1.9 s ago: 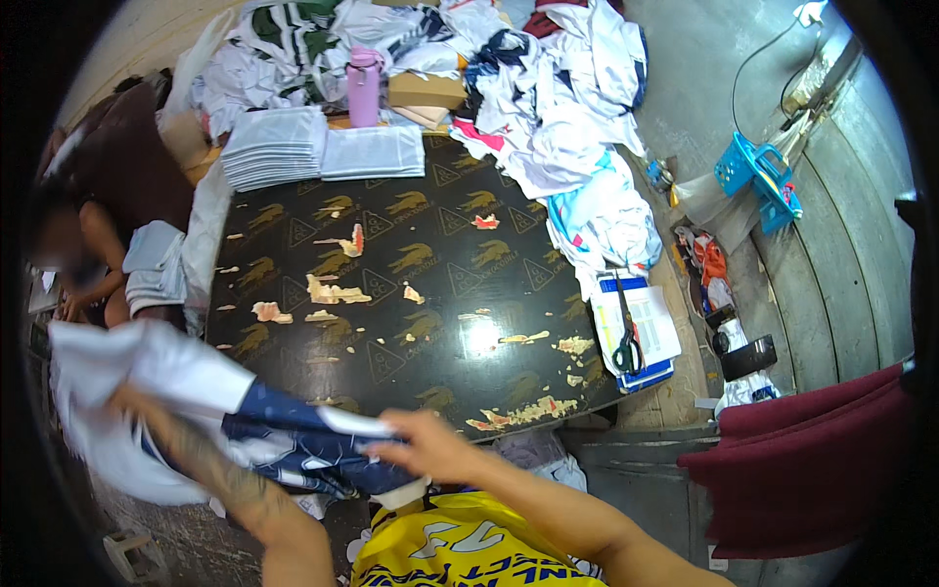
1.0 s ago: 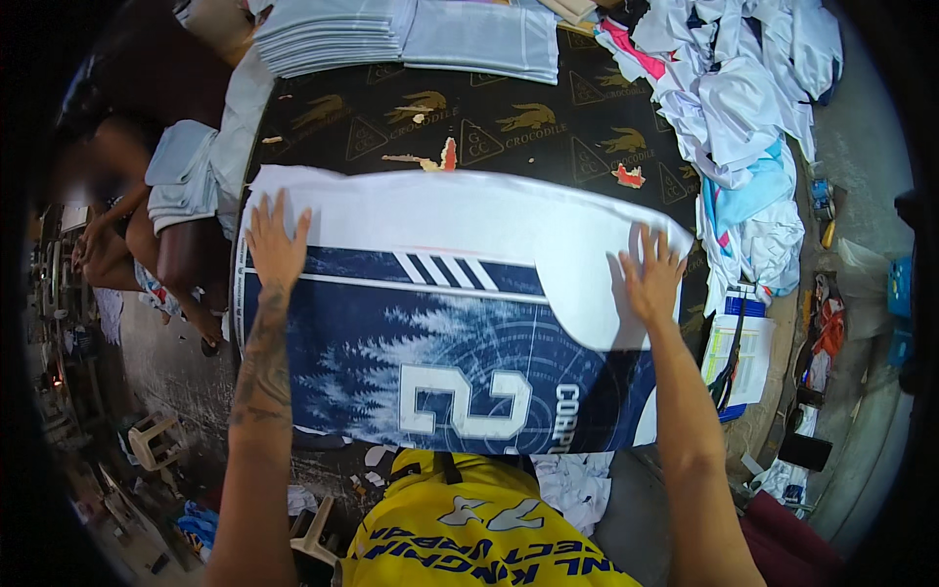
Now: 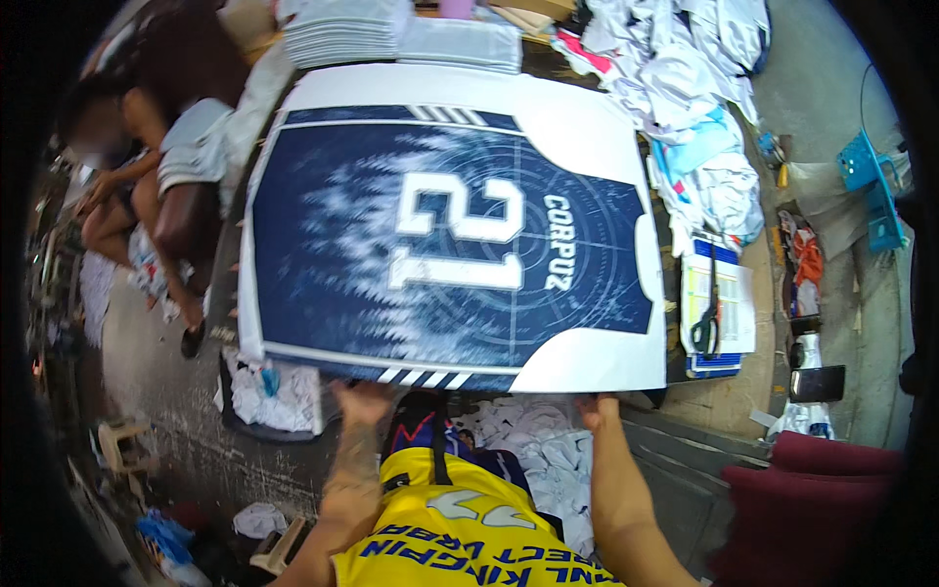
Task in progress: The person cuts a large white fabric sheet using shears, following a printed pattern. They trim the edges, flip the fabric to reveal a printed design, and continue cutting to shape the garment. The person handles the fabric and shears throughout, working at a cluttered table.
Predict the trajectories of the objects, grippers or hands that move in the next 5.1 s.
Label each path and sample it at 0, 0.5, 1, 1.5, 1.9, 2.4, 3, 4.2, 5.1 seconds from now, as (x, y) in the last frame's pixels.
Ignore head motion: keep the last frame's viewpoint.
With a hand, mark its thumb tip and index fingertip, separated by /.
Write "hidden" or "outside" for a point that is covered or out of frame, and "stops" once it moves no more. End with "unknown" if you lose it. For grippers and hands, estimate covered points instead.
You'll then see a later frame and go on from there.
white fabric with navy CORPUZ 21 print: (458, 242) (418, 314) (456, 213) (456, 214) (459, 190) (458, 209) (452, 211) (436, 173) (436, 173)
white fabric with navy PHANTOM print: (678, 88) (678, 88) (678, 88) (678, 88) (678, 88) (678, 88) (678, 88) (681, 105) (892, 216)
left hand: (320, 377)/(359, 362) (208, 458)/(184, 443) (257, 148)/(255, 160) (305, 111)/(296, 114) (298, 132)/(277, 118) (448, 186)/(452, 156) (424, 257)/(400, 219) (229, 186)/(212, 169) (740, 188)/(731, 104)
right hand: (603, 384)/(597, 379) (688, 450)/(701, 435) (719, 182)/(717, 190) (656, 160)/(669, 173) (646, 153)/(654, 162) (615, 334)/(625, 343) (626, 345)/(629, 356) (689, 93)/(697, 96) unknown

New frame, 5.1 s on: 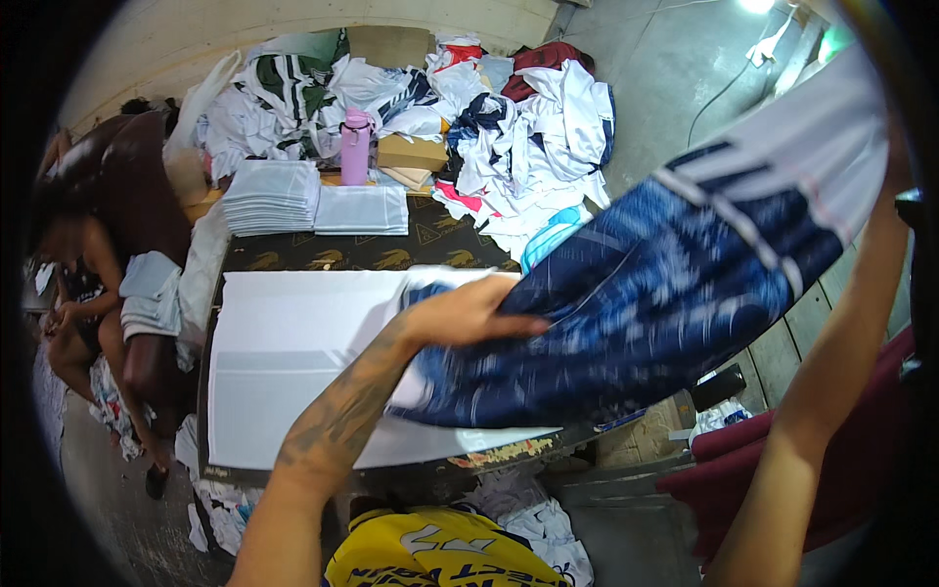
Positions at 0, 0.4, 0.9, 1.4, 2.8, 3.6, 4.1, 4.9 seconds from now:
white fabric with navy PHANTOM print: (660, 286) (460, 526) (377, 515) (332, 540) (383, 419) (355, 411) (374, 402) (389, 419)
left hand: (528, 332)/(532, 268) (483, 517)/(464, 463) (408, 565)/(389, 522) (216, 546)/(174, 519) (206, 319)/(193, 315) (234, 493)/(214, 482) (270, 512)/(289, 511) (191, 413)/(195, 412)
right hand: (868, 93)/(841, 58) (532, 511)/(528, 471) (456, 578)/(460, 556) (496, 529)/(483, 522) (546, 279)/(553, 289) (562, 468)/(557, 442) (517, 493)/(520, 489) (583, 426)/(584, 410)

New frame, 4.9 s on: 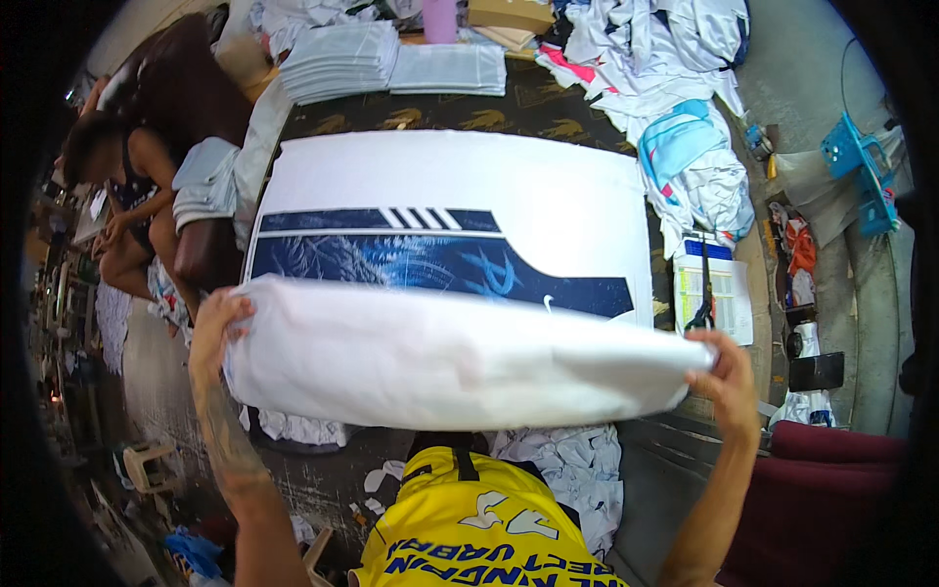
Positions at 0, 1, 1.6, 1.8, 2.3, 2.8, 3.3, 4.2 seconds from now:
white fabric with navy PHANTOM print: (455, 308) (460, 286) (475, 261) (480, 259) (443, 251) (428, 252) (408, 257) (442, 259)
left hand: (229, 297)/(235, 296) (305, 161)/(296, 162) (486, 232)/(481, 208) (590, 267)/(595, 238) (309, 313)/(279, 296) (317, 187)/(309, 169) (243, 336)/(240, 344) (244, 342)/(230, 335)
right hand: (684, 371)/(689, 349) (626, 185)/(641, 194) (636, 362)/(649, 366) (631, 356)/(640, 364) (648, 353)/(661, 362) (660, 364)/(672, 371) (677, 352)/(685, 353) (672, 354)/(678, 360)

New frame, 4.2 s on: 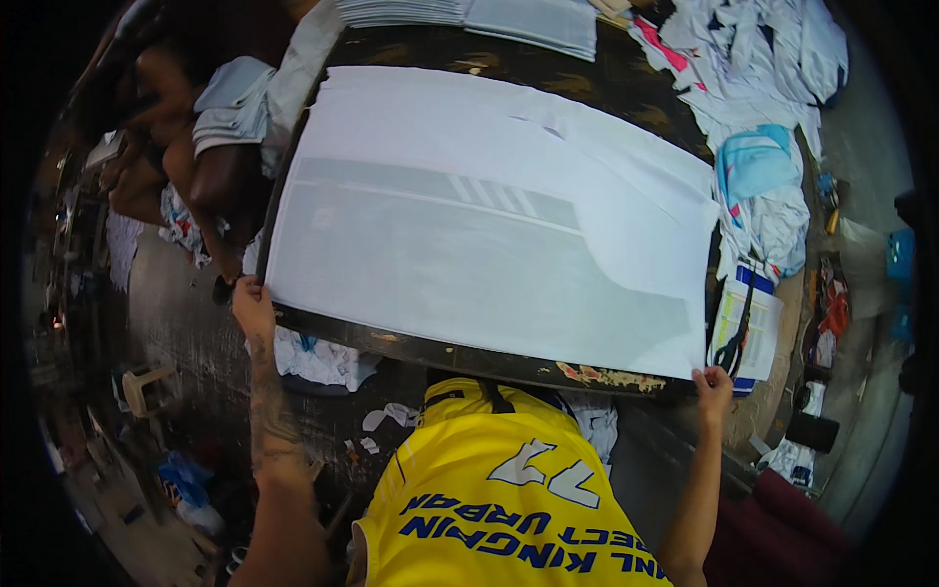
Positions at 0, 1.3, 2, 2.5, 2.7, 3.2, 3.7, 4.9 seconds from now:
white fabric with navy PHANTOM print: (499, 227) (503, 227) (491, 215) (495, 208) (494, 211) stops
large dark-handled shears: (738, 335) (738, 335) (738, 335) (738, 335) (738, 335) (738, 335) (733, 333) (625, 401)
left hand: (262, 284)/(248, 276) (569, 346)/(580, 323) (433, 334)/(429, 310) (278, 290)/(272, 296) (266, 293)/(260, 296) (294, 284)/(274, 269) (520, 306)/(529, 271) (616, 367)/(622, 361)
right hand: (696, 369)/(699, 376) (694, 321)/(693, 337) (677, 363)/(681, 370) (599, 342)/(595, 358) (610, 345)/(611, 363) (631, 346)/(631, 367) (721, 360)/(734, 352) (599, 440)/(598, 434)

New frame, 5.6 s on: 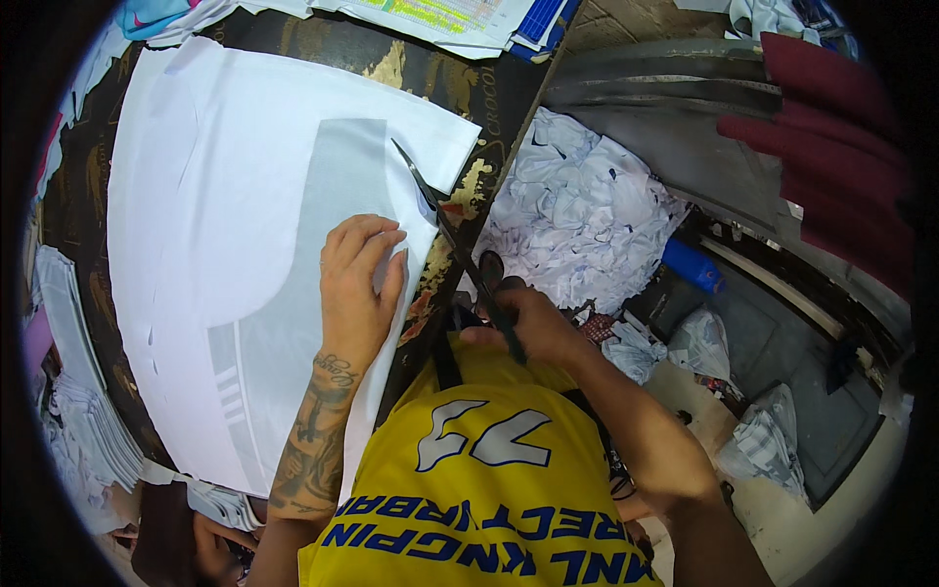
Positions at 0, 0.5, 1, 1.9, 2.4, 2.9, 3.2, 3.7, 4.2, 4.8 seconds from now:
white fabric with navy PHANTOM print: (264, 247) (261, 254) (262, 303) (262, 303) (262, 303) (262, 303) (262, 303) (262, 303) (262, 303) (279, 298)
large dark-handled shears: (462, 252) (427, 251) (509, 153) (471, 101) (351, 51) (349, 55) (335, 80) (341, 87) (337, 90) (346, 176)
left hand: (395, 257)/(398, 239) (375, 263)/(396, 238) (397, 231)/(399, 186) (418, 204)/(397, 168) (451, 148)/(400, 138) (451, 147)/(397, 138) (451, 144)/(399, 134) (453, 140)/(400, 133) (456, 141)/(402, 132) (451, 207)/(408, 194)
right hand: (461, 340)/(486, 329) (402, 329)/(423, 326) (565, 214)/(584, 197) (554, 140)/(601, 121) outside outside (431, 18)/outside (436, 22)/outside (432, 34)/outside (448, 151)/(436, 77)

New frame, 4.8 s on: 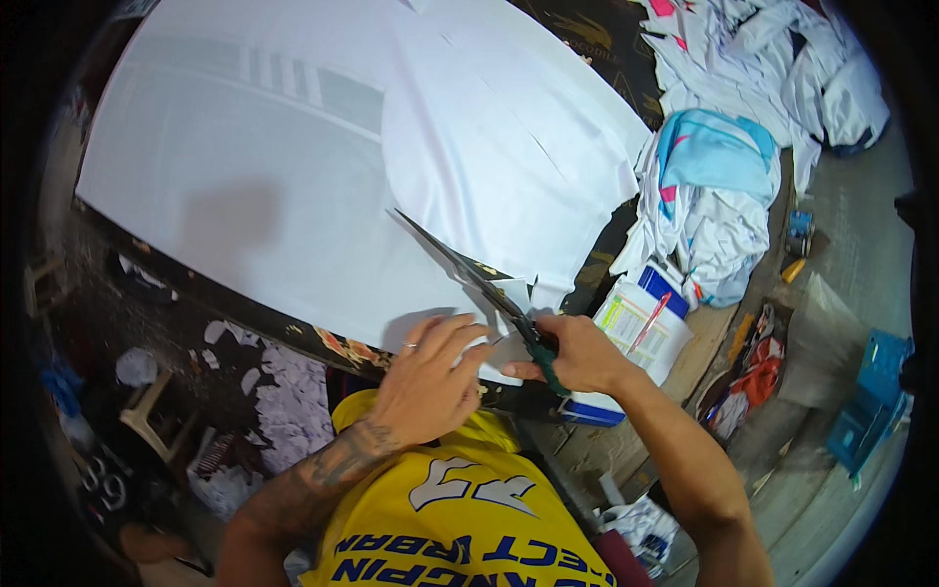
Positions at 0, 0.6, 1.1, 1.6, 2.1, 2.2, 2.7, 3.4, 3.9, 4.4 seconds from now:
white fabric with navy PHANTOM print: (359, 169) (328, 152) (320, 168) (308, 152) stops
large dark-handled shears: (496, 296) (411, 283) (384, 231) (478, 170) (443, 125) (433, 116) (361, 81) (298, 56) (242, 43) (193, 31)
left hand: (465, 379)/(477, 348) (333, 366)/(354, 353) (327, 374)/(353, 363) (347, 196)/(362, 143) (353, 200)/(365, 150) (355, 202)/(366, 152) (365, 209)/(374, 153) (111, 73)/(114, 58) (76, 199)/(71, 201) (84, 189)/(84, 191)
right hand: (507, 374)/(549, 354) (370, 356)/(422, 367) (322, 292)/(360, 334) (502, 237)/(541, 236) (476, 183)/(530, 175) (458, 173)/(517, 164) (377, 133)/(446, 122) (289, 100)/(363, 74) (222, 79)/(283, 40) (179, 62)/(228, 35)

